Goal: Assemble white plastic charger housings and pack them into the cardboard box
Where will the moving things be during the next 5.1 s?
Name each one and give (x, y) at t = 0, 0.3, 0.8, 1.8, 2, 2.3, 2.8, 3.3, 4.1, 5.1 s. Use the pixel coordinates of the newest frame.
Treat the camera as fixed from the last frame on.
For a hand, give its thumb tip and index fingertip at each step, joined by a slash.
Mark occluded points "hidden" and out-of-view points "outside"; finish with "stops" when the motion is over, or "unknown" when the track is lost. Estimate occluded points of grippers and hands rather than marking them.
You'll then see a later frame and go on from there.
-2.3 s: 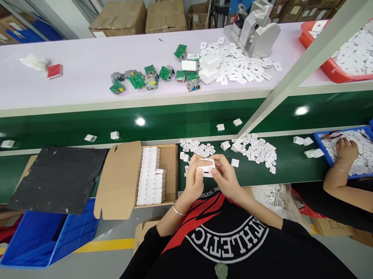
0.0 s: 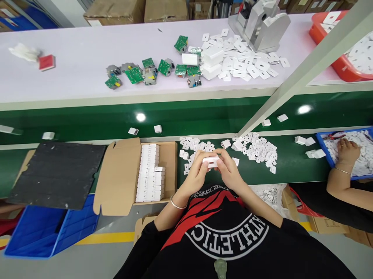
left hand: (207, 161)/(216, 156) (207, 166)/(215, 159) (207, 173)/(216, 163) (210, 164)/(217, 155) (206, 158)/(213, 158) (205, 158)/(212, 160) (198, 156)/(215, 160) (206, 162)/(214, 159) stops
right hand: (215, 159)/(212, 156) (213, 166)/(209, 157) (211, 169)/(209, 159) (216, 160)/(211, 150) (212, 165)/(207, 155) (213, 165)/(209, 157) (214, 164)/(211, 158) (213, 168)/(210, 159) (216, 159)/(207, 158) (212, 159)/(210, 158)

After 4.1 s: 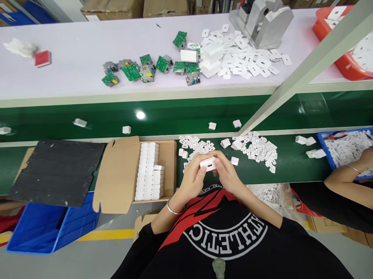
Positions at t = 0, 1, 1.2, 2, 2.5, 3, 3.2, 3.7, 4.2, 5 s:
white charger housing: (208, 164) (209, 164) (207, 163) (200, 170) (193, 166) (187, 175) (189, 168) (190, 169) (192, 166) (174, 146)
white charger housing: (126, 129) (126, 129) (126, 129) (126, 129) (126, 129) (126, 129) (126, 129) (126, 129) (126, 129) (218, 122)
left hand: (204, 165)/(213, 157) (205, 163)/(215, 157) (206, 164)/(214, 156) (197, 179)/(207, 167) (184, 174)/(199, 158) (183, 183)/(197, 172) (183, 173)/(197, 162) (185, 171)/(197, 163) (186, 161)/(195, 164) (176, 143)/(178, 141)
right hand: (214, 158)/(205, 157) (210, 159)/(209, 158) (210, 157)/(208, 158) (203, 175)/(200, 161) (200, 162)/(193, 155) (185, 182)/(202, 175) (191, 166)/(202, 171) (190, 169)/(202, 172) (191, 162)/(198, 172) (221, 130)/(223, 124)

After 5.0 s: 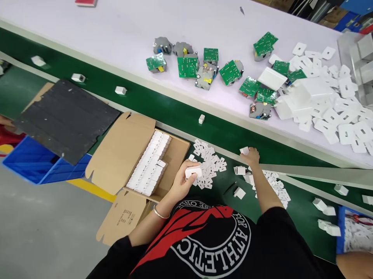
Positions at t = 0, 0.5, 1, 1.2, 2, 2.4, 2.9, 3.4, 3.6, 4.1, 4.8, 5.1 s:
white charger housing: (193, 172) (196, 183) (195, 195) (191, 192) (195, 203) (197, 192) (197, 190) (199, 192) (198, 192) (197, 200) (196, 195) (196, 195)
white charger housing: (244, 151) (240, 171) stops
left hand: (196, 173)/(198, 166) (195, 193)/(204, 179) (193, 207)/(204, 191) (189, 202)/(202, 190) (189, 214)/(205, 199) (189, 190)/(204, 184) (191, 178)/(204, 191) (194, 185)/(205, 190) (194, 186)/(204, 186) (195, 200)/(204, 186) (195, 192)/(200, 184) (196, 194)/(197, 194)
right hand: (242, 157)/(247, 151) (243, 175)/(241, 166) (202, 202)/(201, 183) (198, 195)/(200, 182) (201, 210)/(199, 187) (214, 196)/(202, 180) (203, 196)/(204, 182) (200, 198)/(201, 181) (199, 199)/(199, 183) (201, 202)/(198, 195) (200, 198)/(198, 188) (199, 199)/(198, 195)

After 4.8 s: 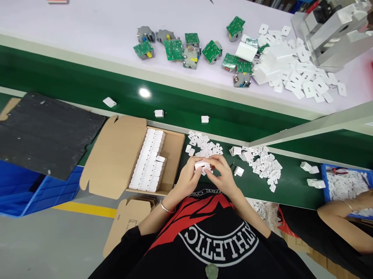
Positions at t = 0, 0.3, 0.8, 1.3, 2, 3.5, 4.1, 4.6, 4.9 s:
white charger housing: (202, 167) (201, 174) (199, 176) (200, 180) (202, 176) (212, 172) (222, 191) (218, 193) (217, 185)
white slotted cover plate: hidden hidden hidden (210, 167) (208, 170) (213, 172) (222, 194) (218, 195) (217, 185)
left hand: (201, 165)/(203, 160) (201, 172)/(202, 174) (202, 172)/(200, 175) (199, 175)/(200, 179) (198, 171)/(202, 176) (211, 171)/(213, 171) (221, 197)/(228, 185) (214, 194)/(222, 187) (211, 181)/(217, 182)
right hand: (206, 169)/(202, 160) (204, 175)/(203, 172) (213, 158)/(212, 160) (214, 171)/(209, 167) (208, 174)/(204, 167) (237, 151)/(241, 144) (225, 191)/(219, 180) (217, 192)/(214, 183) (218, 189)/(214, 178)

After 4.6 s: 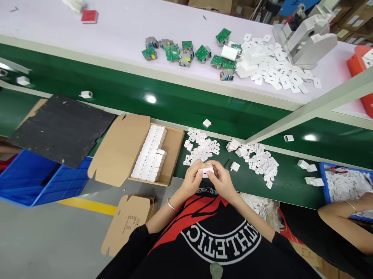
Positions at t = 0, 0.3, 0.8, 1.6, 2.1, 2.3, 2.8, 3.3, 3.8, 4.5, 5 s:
white charger housing: (207, 171) (208, 166) (205, 173) (206, 165) (200, 162) (200, 165) (206, 167) (202, 170) (207, 172) (229, 169) (236, 169)
white slotted cover plate: (207, 173) (208, 166) (206, 170) (206, 165) (201, 162) (202, 164) (208, 165) (211, 160) hidden hidden hidden
white slotted cover plate: hidden hidden hidden hidden hidden hidden hidden hidden (276, 173) (241, 166) (237, 169)
left hand: (202, 169)/(211, 167) (202, 162)/(209, 166) (206, 172)/(207, 172) (205, 165)/(209, 163) (200, 160)/(200, 165) (202, 161)/(199, 167) (208, 162)/(204, 168) (205, 163)/(201, 169) (211, 166)/(206, 172) (228, 162)/(228, 169) (236, 166)/(236, 167)
right hand: (207, 170)/(205, 165) (208, 169)/(205, 161) (207, 170)/(205, 167) (212, 164)/(207, 162) (202, 165)/(201, 159) (202, 167)/(201, 161) (206, 168)/(208, 164) (211, 160)/(211, 159) (270, 169)/(266, 169) (245, 169)/(241, 165) (244, 171)/(240, 163)

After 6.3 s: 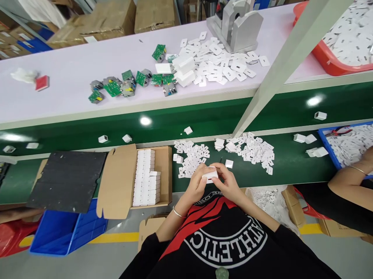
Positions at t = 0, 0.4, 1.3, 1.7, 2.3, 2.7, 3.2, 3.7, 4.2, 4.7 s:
white charger housing: (210, 177) (211, 179) (193, 164) (169, 169) (151, 163) (154, 165) (152, 168) stops
white charger housing: (188, 130) (188, 130) (188, 130) (203, 120) (175, 139) (178, 169) (185, 170) (184, 167) (171, 153) (169, 150)
white charger housing: (127, 139) (127, 139) (127, 139) (127, 139) (127, 139) (127, 139) (127, 139) (127, 139) (194, 118) (206, 117)
white slotted cover plate: (210, 179) (213, 186) (191, 162) hidden hidden hidden hidden hidden hidden hidden
left hand: (206, 177)/(216, 170) (213, 189)/(220, 175) (185, 159)/(196, 162) (165, 165)/(173, 171) (157, 164)/(153, 162) (161, 165)/(159, 162) (156, 169)/(157, 166) (203, 169)/(202, 164) (191, 173)/(189, 171) (186, 169)/(187, 170)
right hand: (212, 177)/(210, 168) (219, 183)/(209, 169) (202, 142)/(203, 149) (217, 128)/(217, 121) (207, 141)/(209, 134) (210, 169)/(215, 162) (214, 172)/(218, 165) (206, 179)/(205, 166) (202, 131)/(206, 125) (220, 132)/(221, 126)

